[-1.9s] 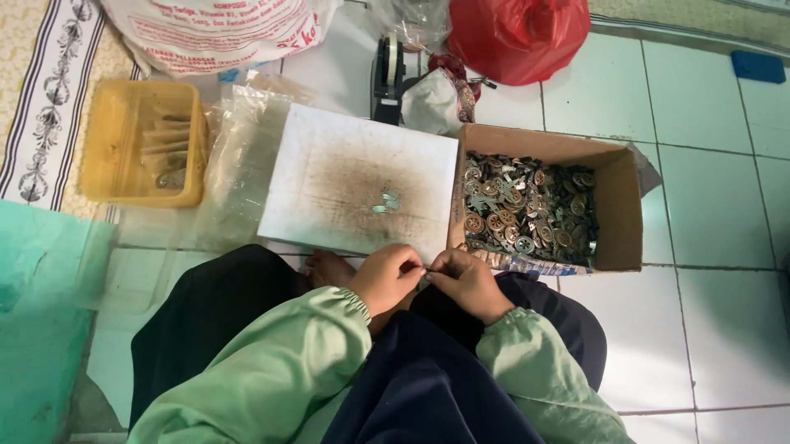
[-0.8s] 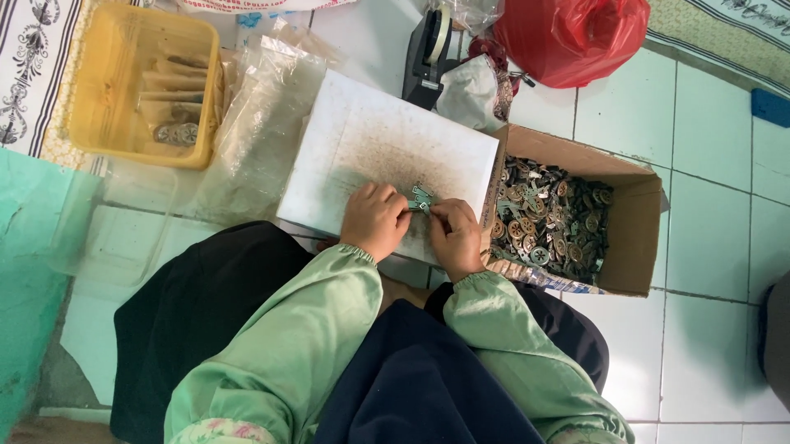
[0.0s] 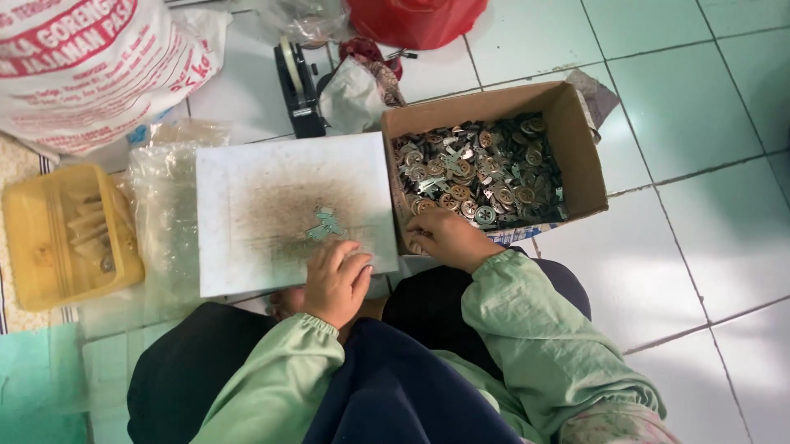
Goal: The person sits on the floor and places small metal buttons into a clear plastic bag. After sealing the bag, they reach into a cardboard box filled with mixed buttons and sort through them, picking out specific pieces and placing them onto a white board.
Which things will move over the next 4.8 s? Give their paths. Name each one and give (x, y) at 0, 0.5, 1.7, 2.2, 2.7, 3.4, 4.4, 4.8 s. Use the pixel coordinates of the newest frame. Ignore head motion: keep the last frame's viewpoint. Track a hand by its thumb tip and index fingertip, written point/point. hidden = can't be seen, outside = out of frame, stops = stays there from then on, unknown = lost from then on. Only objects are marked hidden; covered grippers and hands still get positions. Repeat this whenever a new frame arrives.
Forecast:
small flat metal tag: hidden hidden hidden hidden hidden hidden (455, 200) (358, 259)
small flat metal tag: hidden hidden hidden hidden hidden hidden (463, 182) (387, 246)
left hand: (370, 265)/(368, 258) (472, 205)/(468, 202) (469, 204)/(468, 191) (469, 207)/(469, 191) (465, 190)/(465, 174) (461, 193)/(457, 193) (453, 215)/(454, 214) (354, 261)/(356, 256)
right hand: (415, 237)/(410, 228) (477, 186)/(472, 175) (508, 176)/(505, 176) (492, 161)/(496, 157) (484, 172)/(484, 168) (473, 153)/(478, 145) (467, 184)/(471, 185) (387, 244)/(388, 239)

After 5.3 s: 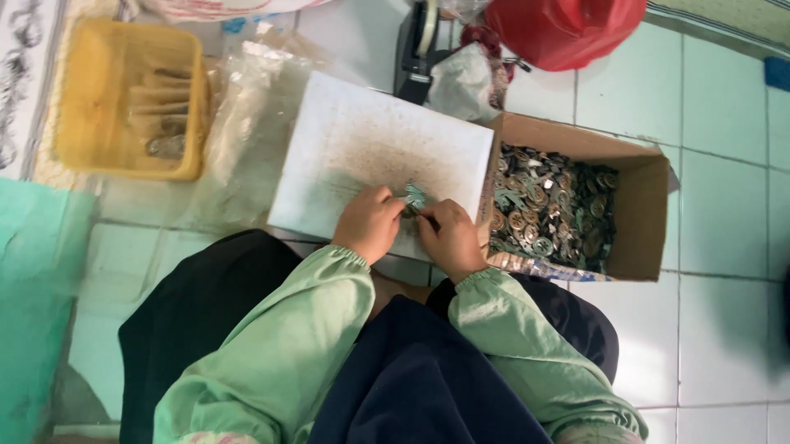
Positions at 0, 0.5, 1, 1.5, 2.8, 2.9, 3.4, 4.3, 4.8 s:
small flat metal tag: hidden hidden hidden (539, 183) (446, 210) (428, 191) hidden hidden hidden
left hand: (396, 216)/(398, 211) (463, 237)/(463, 233) (535, 174)/(535, 171) (523, 171)/(521, 168) (389, 206)/(389, 203) (389, 198)/(388, 195) (403, 193)/(403, 185) (530, 233)/(533, 227) (532, 240)/(545, 224)
right hand: (419, 218)/(420, 211) (526, 207)/(526, 200) (553, 186)/(554, 180) (540, 187)/(544, 184) (449, 212)/(451, 201) (435, 201)/(436, 189) (445, 208)/(444, 194) (573, 222)/(569, 214) (562, 211)/(563, 206)

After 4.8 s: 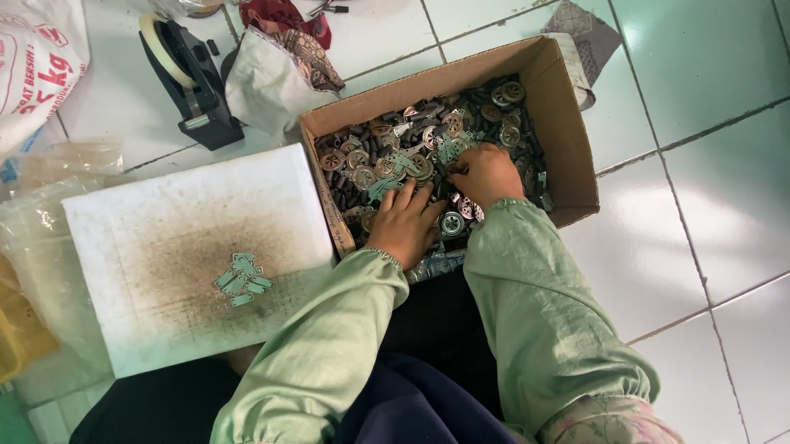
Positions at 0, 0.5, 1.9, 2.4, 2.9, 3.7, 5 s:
small shiny metal tag: hidden hidden hidden hidden hidden (446, 214) (231, 241)
left hand: (433, 231)/(441, 205) (427, 221)/(429, 212) (438, 202)/(437, 200) (430, 209)/(434, 211) (430, 228)/(434, 231) (384, 317)/(379, 313) (213, 264)/(209, 256)
right hand: (460, 176)/(463, 166) (476, 167)/(475, 156) (470, 167)/(467, 159) (461, 177)/(463, 159) (456, 187)/(459, 180) (460, 215)/(457, 207) (243, 239)/(238, 225)

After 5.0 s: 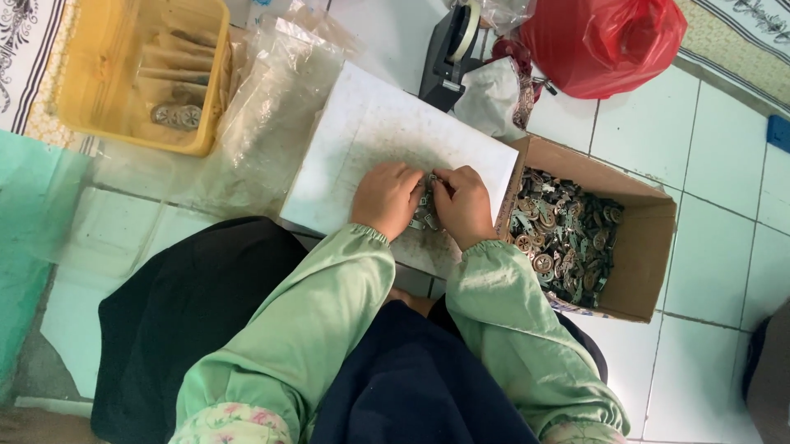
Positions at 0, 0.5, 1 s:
left hand: (419, 186)/(420, 178) (451, 233)/(458, 221) (529, 285)/(527, 274)
right hand: (436, 184)/(437, 171) (498, 239)/(500, 223) (571, 262)/(571, 251)

